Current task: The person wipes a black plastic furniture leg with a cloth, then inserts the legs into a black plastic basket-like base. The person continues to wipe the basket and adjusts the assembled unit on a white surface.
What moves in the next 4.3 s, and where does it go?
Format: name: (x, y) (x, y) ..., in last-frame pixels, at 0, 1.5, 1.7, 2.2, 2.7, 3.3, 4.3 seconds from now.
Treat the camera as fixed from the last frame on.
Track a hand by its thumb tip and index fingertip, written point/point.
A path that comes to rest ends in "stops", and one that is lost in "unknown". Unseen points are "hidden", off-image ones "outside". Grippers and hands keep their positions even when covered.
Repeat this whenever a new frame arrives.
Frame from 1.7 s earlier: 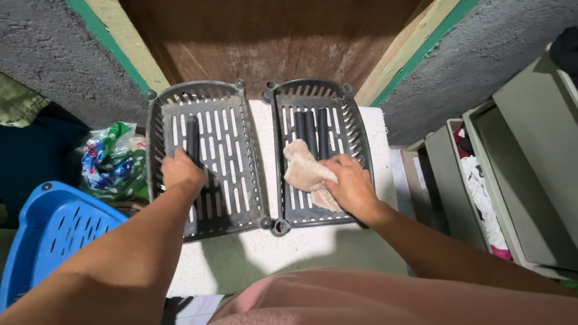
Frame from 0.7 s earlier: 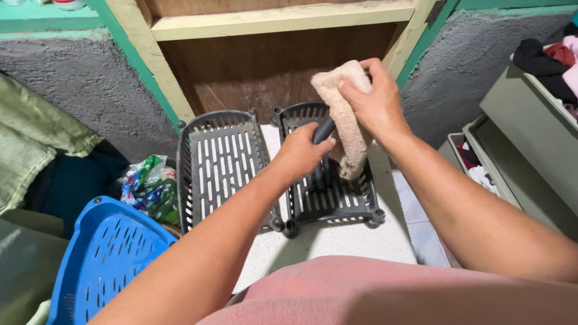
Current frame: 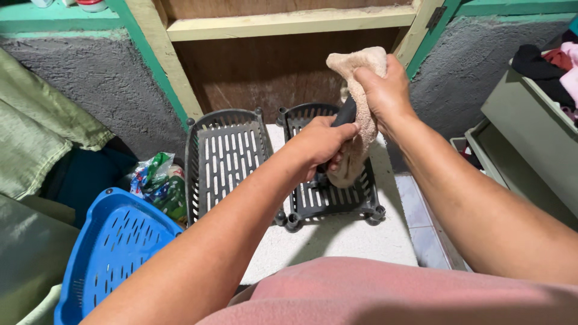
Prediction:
beige cloth: (359, 113) (347, 115) (350, 117) (349, 105) (372, 108) (374, 111) (375, 65)
black plastic tube leg: (341, 119) (334, 117) (337, 119) (336, 117) (340, 107) (352, 108) (361, 101)
left hand: (358, 126)/(353, 139) (352, 123)/(347, 133) (354, 126)/(349, 137) (356, 123)/(351, 130) (351, 116)/(342, 125) (367, 116)/(355, 129) (367, 101)/(360, 118)
right hand: (359, 71)/(365, 62) (345, 85)/(350, 78) (350, 80)/(358, 73) (353, 83)/(347, 83) (405, 51)/(376, 59) (371, 56)/(368, 60) (393, 43)/(377, 45)

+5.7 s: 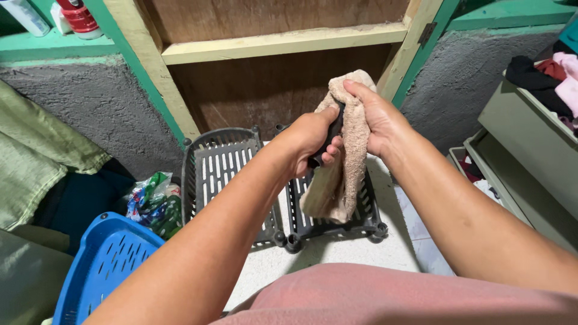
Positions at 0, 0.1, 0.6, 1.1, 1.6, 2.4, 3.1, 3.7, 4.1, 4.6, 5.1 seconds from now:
beige cloth: (348, 144) (350, 139) (356, 152) (358, 137) (354, 132) (354, 156) (355, 130) (333, 154) (325, 157) (314, 159) (361, 132)
black plastic tube leg: (333, 126) (334, 125) (342, 118) (340, 121) (341, 134) (348, 120) (341, 120) (294, 95) (248, 113) (240, 122) (315, 142)
left hand: (338, 106)/(344, 129) (336, 105)/(342, 129) (346, 116)/(348, 142) (345, 121)/(340, 137) (340, 116)/(347, 139) (338, 113)/(349, 137) (335, 114)/(343, 133) (301, 98)/(304, 112) (255, 102)/(259, 101) (263, 106)/(264, 106) (296, 130)/(301, 137)
right hand: (348, 81)/(334, 102) (358, 76)/(339, 99) (377, 81)/(352, 95) (372, 72)/(362, 80) (361, 81)/(347, 97) (376, 82)/(353, 103) (379, 74)/(349, 87) (320, 107)/(311, 117) (304, 125)/(302, 124) (295, 129)/(296, 131) (349, 89)/(349, 93)

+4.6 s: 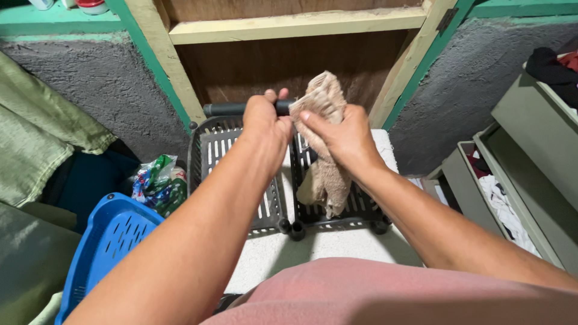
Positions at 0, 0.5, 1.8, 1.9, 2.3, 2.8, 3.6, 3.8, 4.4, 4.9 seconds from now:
beige cloth: (323, 149) (372, 123) (356, 114) (343, 116) (364, 126) (366, 136) (355, 127) (353, 128) (360, 132) (365, 129)
black plastic tube leg: (248, 108) (325, 131) (323, 138) (317, 146) (335, 128) (338, 129) (336, 136) (336, 137) (338, 131) (343, 126)
left hand: (272, 92)/(274, 92) (306, 118)/(311, 126) (331, 97)/(340, 123) (330, 99)/(342, 123) (334, 108)/(344, 136) (336, 112)/(344, 139) (334, 109)/(346, 139) (333, 109)/(344, 139) (337, 110)/(349, 136) (342, 105)/(352, 131)
right hand: (305, 116)/(306, 119) (363, 77)/(362, 81) (371, 75)/(339, 95) (339, 88)/(335, 95) (376, 78)/(367, 87) (384, 75)/(372, 82) (365, 85)/(356, 94) (345, 96)/(345, 98) (366, 90)/(356, 99) (377, 86)/(365, 96)

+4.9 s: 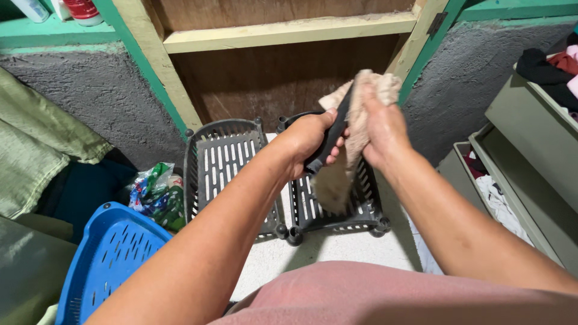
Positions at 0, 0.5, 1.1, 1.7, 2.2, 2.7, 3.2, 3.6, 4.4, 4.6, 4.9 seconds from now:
beige cloth: (357, 131) (357, 140) (351, 127) (355, 141) (360, 139) (355, 143) (348, 139) (351, 134) (367, 141) (368, 129) (361, 135)
black plastic tube leg: (334, 129) (336, 132) (328, 122) (329, 122) (323, 143) (316, 151) (313, 150) (316, 147) (327, 150) (332, 139) (330, 148)
left hand: (332, 108)/(343, 134) (333, 117)/(346, 138) (322, 108)/(336, 133) (324, 101)/(336, 132) (329, 122)/(342, 148) (322, 129)/(337, 154) (320, 125)/(335, 150) (322, 125)/(337, 151) (331, 130)/(345, 156) (328, 122)/(348, 145) (334, 115)/(346, 136)
right hand: (367, 89)/(355, 99) (375, 85)/(359, 97) (370, 83)/(353, 92) (372, 87)/(355, 91) (368, 78)/(349, 88) (369, 89)/(349, 98) (362, 84)/(346, 92) (369, 77)/(352, 88) (381, 86)/(365, 87) (397, 75)/(369, 77) (367, 81)/(354, 91)

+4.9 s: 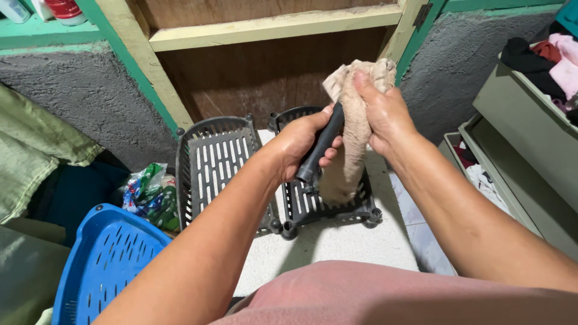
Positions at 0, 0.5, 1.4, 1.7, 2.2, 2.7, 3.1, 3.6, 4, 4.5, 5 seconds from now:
beige cloth: (354, 126) (423, 113) (371, 185) stops
black plastic tube leg: (323, 141) (307, 141) (300, 156) (301, 167) (285, 186) (288, 196) (287, 201) (288, 197) (287, 193) (281, 202) (281, 203)
black plastic tube leg: hidden (289, 156) (289, 156) (289, 156) (289, 156) (289, 156) (289, 156) (289, 156) (289, 156) (289, 156) (301, 168)
left hand: (327, 108)/(340, 128) (304, 125)/(314, 143) (302, 164)/(302, 152) (302, 183)/(301, 168) (286, 201)/(284, 187) (289, 209)/(294, 198) (286, 213)/(291, 203) (289, 220)/(291, 204) (293, 210)/(281, 203) (289, 220)/(280, 213) (289, 221)/(281, 215)
right hand: (359, 72)/(347, 82) (477, 56)/(473, 51) (369, 160)/(365, 150) (299, 167)/(296, 161) (282, 189)/(284, 181) (283, 208)/(287, 201) (281, 213)/(286, 205) (281, 211)/(291, 201) (276, 202)/(285, 194) (306, 194)/(298, 178) (306, 185)/(307, 185)

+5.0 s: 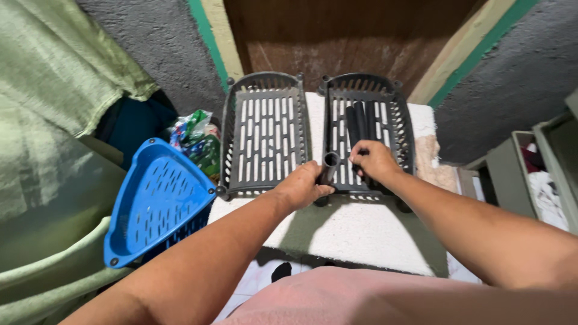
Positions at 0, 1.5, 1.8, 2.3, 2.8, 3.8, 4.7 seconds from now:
black plastic tube leg: (355, 140) (456, 176) (451, 179) (445, 182) (439, 186) stops
black plastic tube leg: (362, 126) (362, 126) (362, 126) (362, 126) (362, 126) (362, 126) (355, 82)
black plastic tube leg: (371, 123) (371, 123) (371, 123) (371, 123) (371, 123) (371, 123) (367, 85)
left hand: (332, 192)/(324, 184) (338, 184)/(331, 180) (337, 183)/(328, 178) (336, 185)/(330, 181) (305, 181)/(322, 174) (334, 123)/(324, 93) (351, 81)/(348, 82)
right hand: (353, 159)/(354, 159) (436, 174)/(439, 179) (431, 178)/(432, 182) (426, 184)/(423, 186) (433, 164)/(425, 161) (363, 131)/(366, 104) (354, 91)/(352, 85)

